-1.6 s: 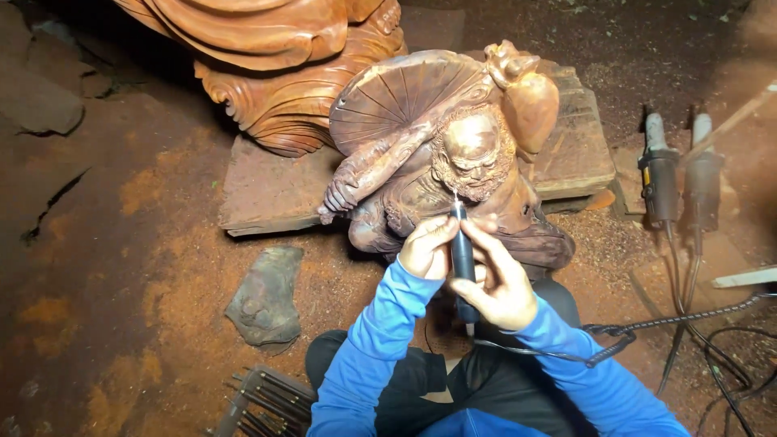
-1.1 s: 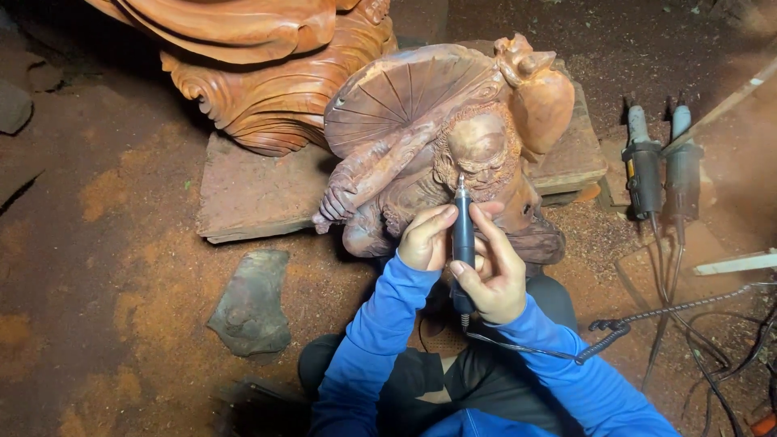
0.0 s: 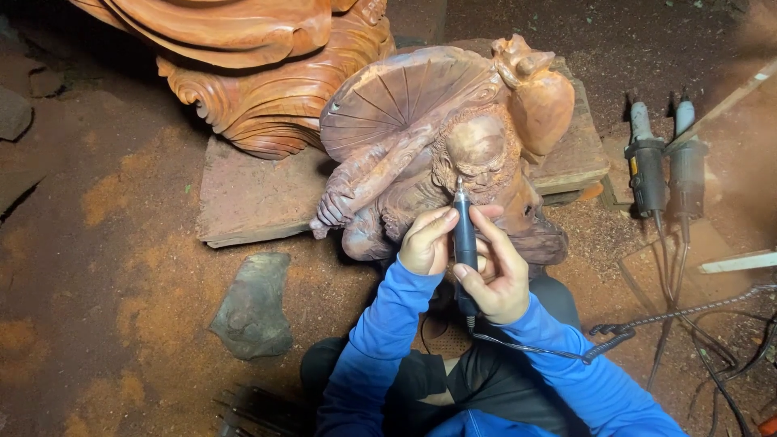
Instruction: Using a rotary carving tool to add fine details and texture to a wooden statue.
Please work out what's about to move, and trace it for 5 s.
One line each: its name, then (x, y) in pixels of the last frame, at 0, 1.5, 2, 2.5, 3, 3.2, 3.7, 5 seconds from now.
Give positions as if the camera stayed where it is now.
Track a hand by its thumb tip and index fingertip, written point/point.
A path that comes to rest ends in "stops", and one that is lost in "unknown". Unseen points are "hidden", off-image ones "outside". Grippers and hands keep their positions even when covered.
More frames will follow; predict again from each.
dark blue corded rotary carving tool: (465, 251) (465, 247) (463, 246) (467, 248) (471, 248) (472, 248) (470, 248) (485, 246)
left hand: (473, 209)/(490, 213) (461, 201)/(470, 208) (460, 201)/(468, 208) (464, 202)/(473, 211) (467, 206)/(479, 214) (467, 208)/(481, 213) (470, 210)/(482, 214) (479, 211)/(493, 212)
right hand: (459, 266)/(477, 212) (463, 259)/(473, 202) (462, 260)/(473, 203) (467, 261)/(476, 204) (470, 260)/(478, 203) (470, 260)/(478, 204) (470, 263)/(481, 208) (481, 265)/(487, 209)

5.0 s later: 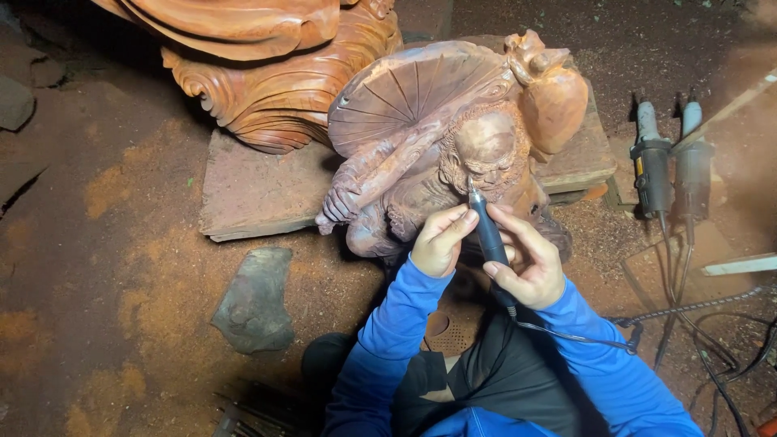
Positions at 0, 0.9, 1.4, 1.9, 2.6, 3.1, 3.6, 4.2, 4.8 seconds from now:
dark blue corded rotary carving tool: (492, 245) (504, 241) (510, 241) (532, 245) (547, 238) (548, 236) (545, 235) (568, 257) (621, 203)
left hand: (487, 210)/(502, 211) (477, 211)/(488, 219) (487, 208)/(500, 221) (539, 208)/(556, 219) (546, 202)/(565, 209) (547, 200)/(566, 209) (548, 198)/(568, 205) (564, 216)/(574, 201) (590, 192)/(589, 174)
right hand: (487, 264)/(494, 207) (503, 260)/(499, 207) (508, 260)/(503, 209) (517, 261)/(532, 217) (527, 252)/(531, 209) (529, 249)/(535, 205) (528, 248)/(533, 202) (577, 264)/(559, 221) (619, 212)/(586, 188)

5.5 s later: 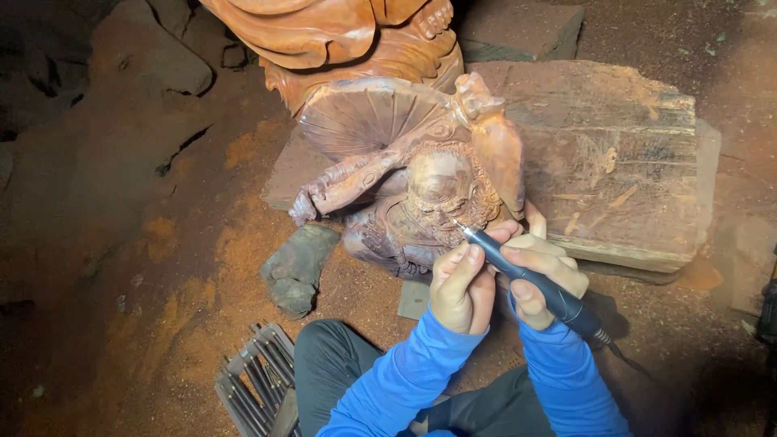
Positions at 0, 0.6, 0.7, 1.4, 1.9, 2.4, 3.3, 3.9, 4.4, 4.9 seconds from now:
dark blue corded rotary carving tool: (534, 283) (537, 276) (537, 274) (476, 325) (458, 312) (463, 301) (436, 308) (434, 302) (486, 310) (494, 315)
left hand: (480, 245)/(502, 225) (489, 246)/(510, 229) (490, 245)/(512, 229) (451, 279)/(480, 271) (439, 260)/(463, 255) (448, 257)/(471, 256) (436, 258)/(469, 251) (433, 252)/(455, 252) (442, 266)/(458, 259) (464, 281)/(477, 265)
right hand: (519, 282)/(506, 253) (525, 281)/(511, 252) (525, 283)/(514, 252) (454, 326)/(466, 286) (435, 303)/(456, 268) (443, 293)/(460, 275) (422, 253)/(402, 263) (427, 253)/(407, 259) (481, 312)/(481, 260) (499, 327)/(485, 274)

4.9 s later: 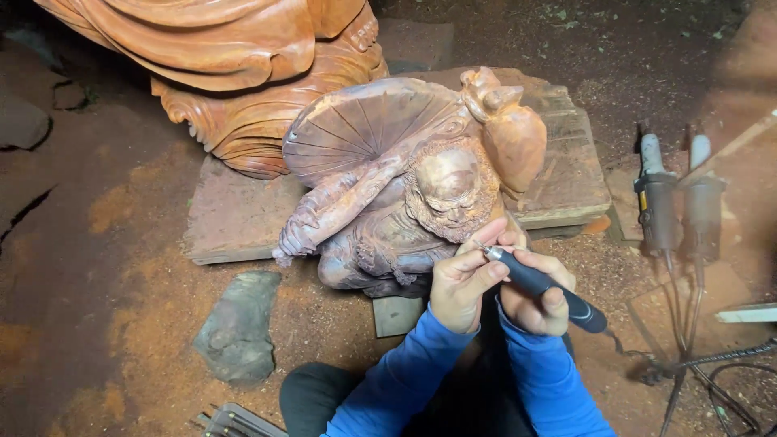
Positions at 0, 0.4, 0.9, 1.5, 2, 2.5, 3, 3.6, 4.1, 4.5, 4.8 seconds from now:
dark blue corded rotary carving tool: (543, 288) (593, 244) (544, 300) (476, 295) (483, 290) (487, 289) (518, 309) (557, 270) (559, 267) stops
left hand: (503, 266)/(506, 248) (535, 239)/(530, 219) (506, 258)/(519, 244) (455, 238)/(477, 246) (465, 232)/(481, 241) (465, 228)/(483, 235) (487, 259)/(504, 252) (508, 227)/(521, 209) (503, 224)/(519, 207) stops
right hand: (554, 297)/(516, 255) (579, 258)/(543, 224) (520, 310)/(520, 261) (438, 291)/(458, 257) (452, 285)/(473, 250) (455, 277)/(474, 242) (496, 308)/(500, 265) (533, 267)/(526, 231) (535, 261)/(530, 228) stops

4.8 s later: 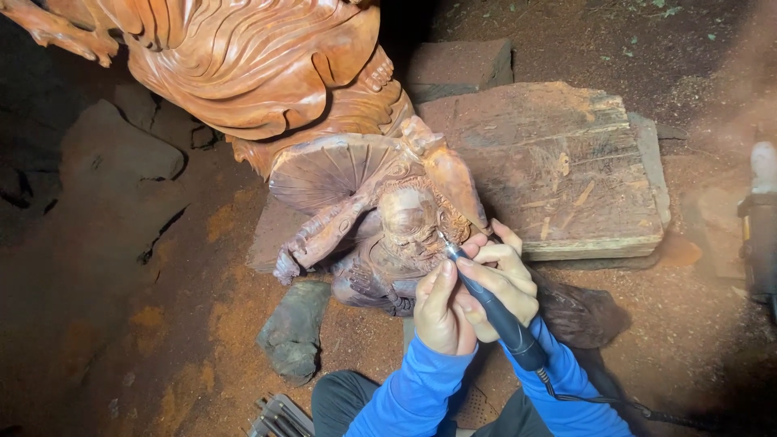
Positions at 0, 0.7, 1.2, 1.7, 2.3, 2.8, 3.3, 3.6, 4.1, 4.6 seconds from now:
dark blue corded rotary carving tool: (497, 307) (465, 340) (464, 316) (463, 311) (468, 311) (468, 308) (470, 306) (472, 302) (499, 337) (502, 314)
left hand: (449, 260)/(471, 242) (454, 294)/(476, 292) (437, 282)/(464, 276) (435, 278)/(462, 272) (437, 277)/(463, 268) (441, 275)/(466, 265) (443, 272)/(466, 260) (447, 271)/(466, 258) (461, 302)/(486, 288) (458, 280)/(467, 262)
right hand: (457, 299)/(459, 264) (483, 380)/(471, 314) (459, 344)/(463, 288) (459, 339)/(462, 285) (462, 335)/(463, 284) (460, 331)/(458, 280) (462, 330)/(462, 278) (470, 326)/(469, 275) (529, 358)/(497, 316) (464, 314)/(451, 277)

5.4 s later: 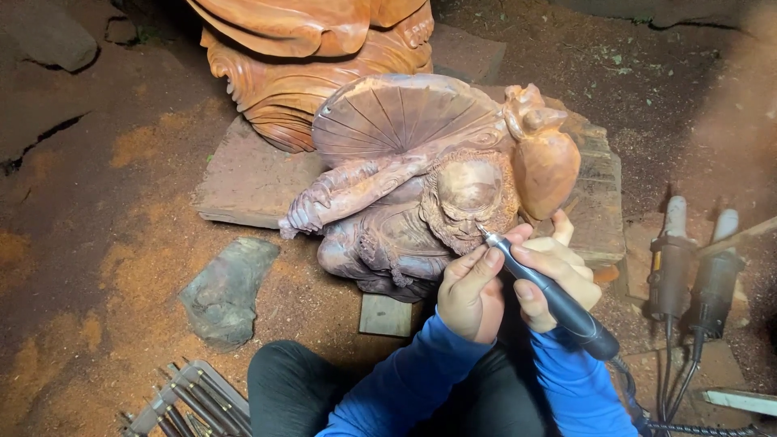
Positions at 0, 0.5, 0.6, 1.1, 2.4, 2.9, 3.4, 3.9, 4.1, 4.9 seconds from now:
dark blue corded rotary carving tool: (550, 296) (553, 296) (553, 296) (551, 295) (557, 295) (562, 294) (560, 297) (569, 291) (570, 287) (576, 285)
left hand: (504, 253)/(521, 236) (506, 254)/(522, 238) (507, 253)/(521, 238) (504, 252)/(520, 237) (507, 254)/(522, 240) (511, 255)/(525, 242) (504, 250)/(507, 249) (506, 249)/(514, 241) (507, 246)/(516, 236) (511, 245)/(517, 229)
right hand: (520, 282)/(513, 252) (516, 286)/(512, 252) (515, 284)/(512, 252) (518, 283)/(512, 253) (525, 282)/(516, 253) (532, 281)/(524, 254) (515, 270)/(515, 249) (518, 267)/(515, 246) (516, 266)/(513, 244) (524, 263)/(522, 241)

